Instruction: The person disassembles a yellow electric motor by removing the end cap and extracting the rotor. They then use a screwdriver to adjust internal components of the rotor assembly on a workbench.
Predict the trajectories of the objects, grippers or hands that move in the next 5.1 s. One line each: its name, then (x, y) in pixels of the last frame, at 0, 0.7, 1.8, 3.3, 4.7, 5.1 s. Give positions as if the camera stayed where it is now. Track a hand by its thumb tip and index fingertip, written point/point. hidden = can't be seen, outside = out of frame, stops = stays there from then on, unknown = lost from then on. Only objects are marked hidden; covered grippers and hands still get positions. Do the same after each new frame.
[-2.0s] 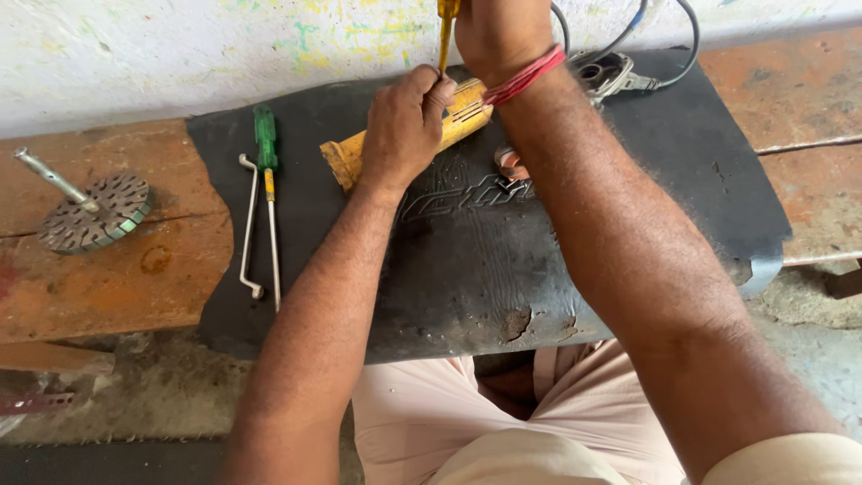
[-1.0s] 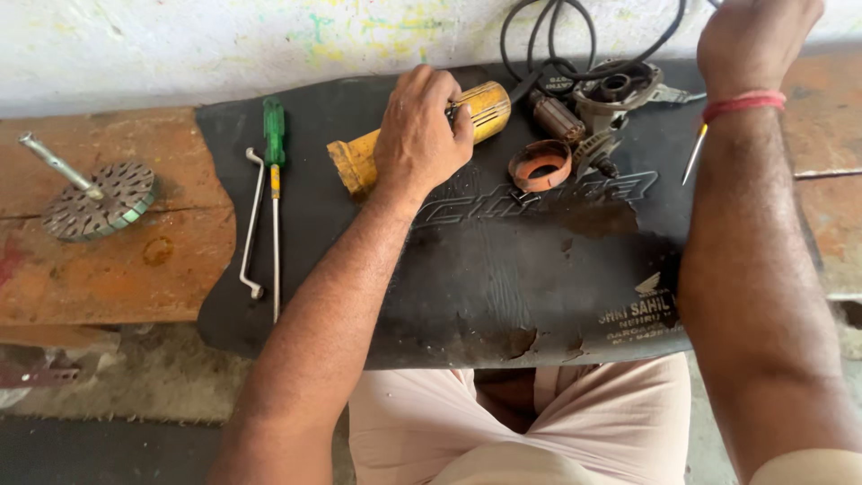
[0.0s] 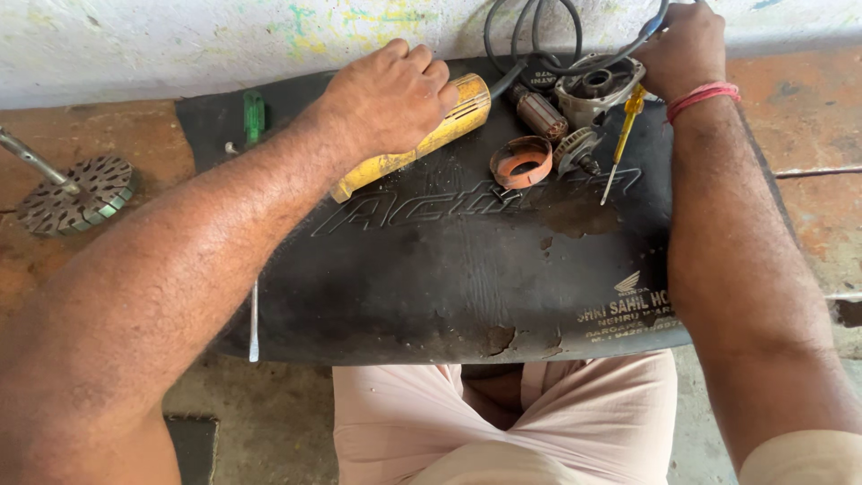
left hand: (431, 107)/(424, 95) (431, 100)/(424, 98) (430, 98)/(420, 86) (442, 100)/(416, 95) (478, 192)/(463, 176) (433, 147)/(403, 98)
right hand: (639, 43)/(655, 39) (622, 42)/(644, 41) stops

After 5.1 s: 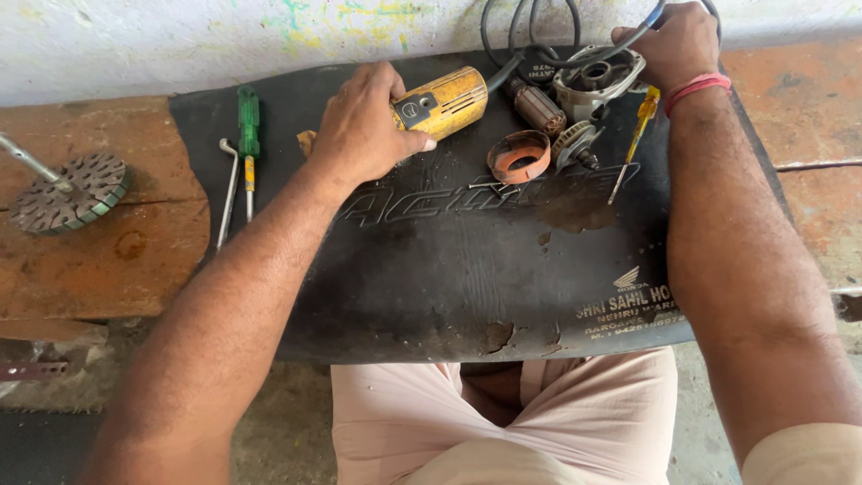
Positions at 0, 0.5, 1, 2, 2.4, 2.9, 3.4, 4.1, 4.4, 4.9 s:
yellow motor housing: (397, 125) (398, 125) (398, 125) (399, 127) (408, 132) (406, 135) (403, 135) (402, 129) (402, 123) (403, 103)
yellow screwdriver: (648, 105) (648, 102) (650, 103) (648, 105) (650, 104) (649, 106) (649, 86) (647, 40) (717, 9) (546, 57)
small grey switch cover: (415, 108) (417, 108) (421, 105) (474, 190) stops
left hand: (428, 141)/(397, 92) (429, 141)/(398, 98) (425, 129)/(399, 103) (408, 175)/(380, 95) (423, 179)/(385, 116) (418, 177)/(389, 115) (417, 175)/(387, 117) (418, 169)/(386, 121) (410, 160)/(387, 110) (408, 141)/(393, 73)

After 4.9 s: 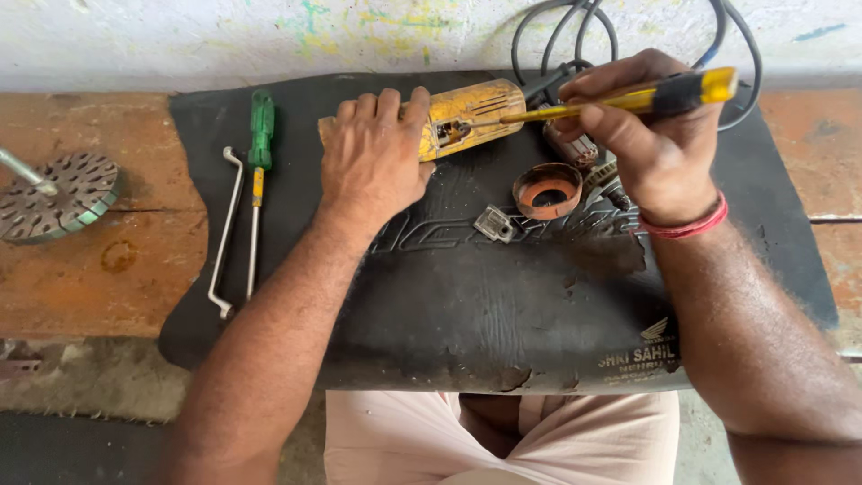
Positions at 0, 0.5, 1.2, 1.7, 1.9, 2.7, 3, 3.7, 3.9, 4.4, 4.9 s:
yellow motor housing: (424, 128) (424, 127) (422, 124) (419, 122) (419, 115) (402, 103) (406, 112) (411, 112) (411, 113) (408, 115) (347, 105)
yellow screwdriver: (606, 105) (569, 123) (567, 99) (584, 95) (653, 65) (611, 90) (604, 110) (552, 122) (560, 121) (675, 86) (728, 70)
left hand: (427, 169)/(416, 94) (432, 167)/(419, 99) (431, 164)/(414, 91) (425, 158)/(408, 93) (427, 156)/(407, 83) (412, 142)/(383, 65) (411, 154)/(395, 83) (416, 153)/(398, 81) (416, 155)/(396, 83) (411, 154)/(398, 80) (348, 133)/(360, 57)
right hand: (584, 109)/(587, 96) (546, 141)/(551, 125) (575, 85)/(558, 83) (628, 62)/(581, 75) (691, 52)/(652, 31) (627, 87)/(580, 72) (602, 109)/(554, 95) (561, 115)/(519, 101) (562, 112)/(518, 98) (849, 26)/(808, 12) (733, 79)/(753, 54)

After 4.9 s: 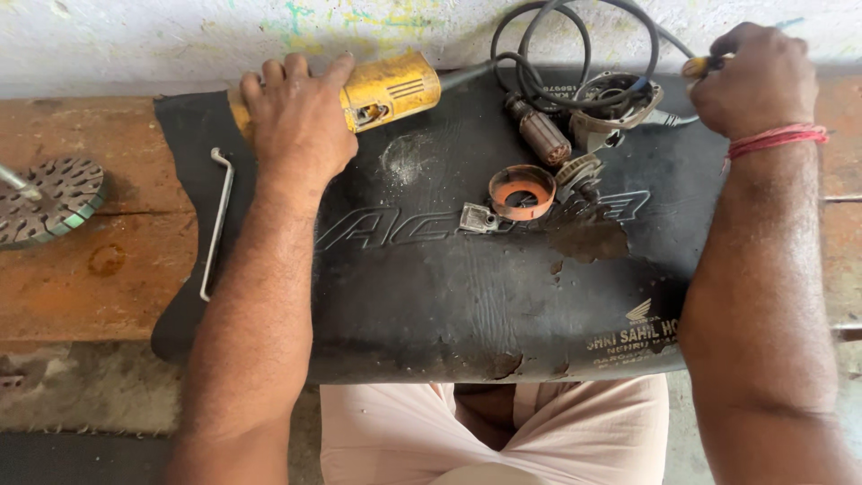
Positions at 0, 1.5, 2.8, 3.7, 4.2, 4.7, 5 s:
yellow motor housing: (337, 104) (354, 117) stops
yellow screwdriver: (703, 65) (672, 53) stops
orange plastic ring cap: (521, 193) (486, 158) (441, 161) stops
metal rotor with fan: (554, 147) (554, 147) (489, 113) (507, 90) (499, 91) (501, 103) (502, 107)
small black rubber bearing cap: hidden hidden (436, 63) (436, 63) (486, 18) (489, 41) (491, 47)
grey metal gear housing: (613, 109) (635, 131) (647, 108) stops
left hand: (337, 132)/(348, 57) (478, 194)/(508, 113) (489, 140)/(474, 109) (540, 119)/(488, 85) (479, 40)/outside (499, 62)/outside (509, 67)/(502, 26)
right hand: (709, 74)/(727, 50) (596, 130)/(633, 63) (494, 147)/(507, 79) (496, 132)/(506, 83) (497, 122)/(503, 67) (489, 146)/(496, 83) (490, 149)/(495, 92)

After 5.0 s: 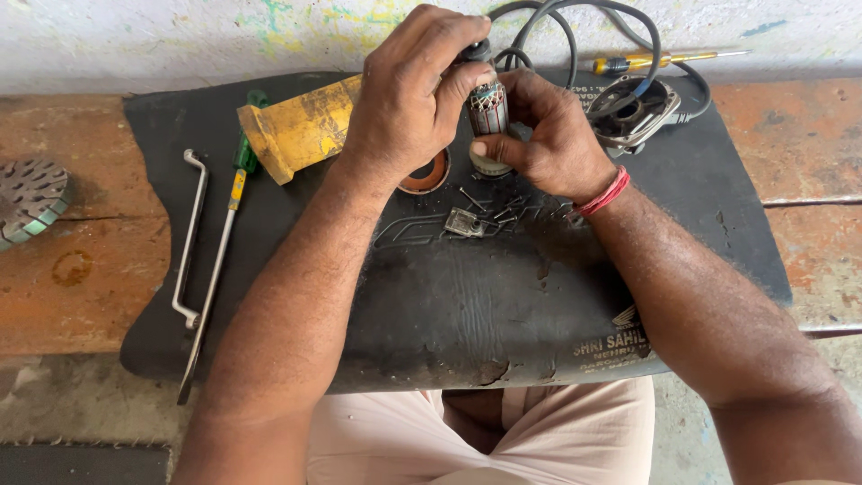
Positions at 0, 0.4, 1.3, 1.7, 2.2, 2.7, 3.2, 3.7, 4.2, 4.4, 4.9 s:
metal rotor with fan: (488, 110) (491, 111) (483, 113) (485, 116) (486, 114) (487, 116) (484, 118) (566, 77) (551, 83) (525, 86) (455, 101)
small black rubber bearing cap: (475, 48) (473, 48) (465, 47) (468, 50) (471, 48) (472, 53) (477, 103) (480, 134) (497, 175) stops
left hand: (495, 69)/(486, 26) (492, 65)/(491, 21) (485, 63)/(489, 52) (485, 67)/(488, 45) (491, 67)/(485, 40) (492, 70)/(474, 44) (411, 12)/(421, 33) (478, 154)/(480, 122) (498, 100)/(499, 80) (520, 89)/(507, 74) (472, 70)/(459, 76)
right hand: (475, 152)/(480, 93) (477, 150)/(481, 93) (475, 154)/(476, 93) (474, 155)/(476, 97) (476, 154)/(478, 102) (477, 156)/(475, 96) (478, 153)/(474, 107) (592, 53)/(555, 27) (573, 55)/(544, 38) (522, 93)/(523, 57) (535, 85)/(519, 77)

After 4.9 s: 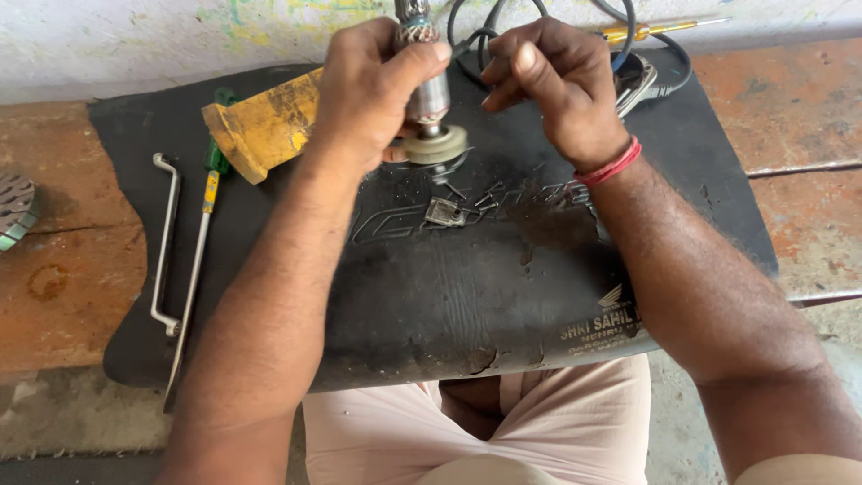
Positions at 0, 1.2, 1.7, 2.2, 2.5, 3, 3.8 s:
orange plastic ring cap: hidden hidden (678, 86) (719, 176) stops
metal rotor with fan: (427, 88) (420, 136) (458, 148) (457, 136) (448, 136) (432, 136) (432, 138)
left hand: (443, 55)/(432, 62) (429, 167)/(430, 133) (453, 153)/(463, 134) (459, 161)/(449, 125) (455, 158)/(449, 115) (357, 57)/(351, 23) (397, 86)/(400, 49)
right hand: (510, 67)/(494, 60) (560, 33)/(568, 29) (700, 27)/(702, 14) (570, 51)/(578, 22) (489, 135)/(482, 95) (483, 151)/(462, 112) (486, 142)/(465, 95)

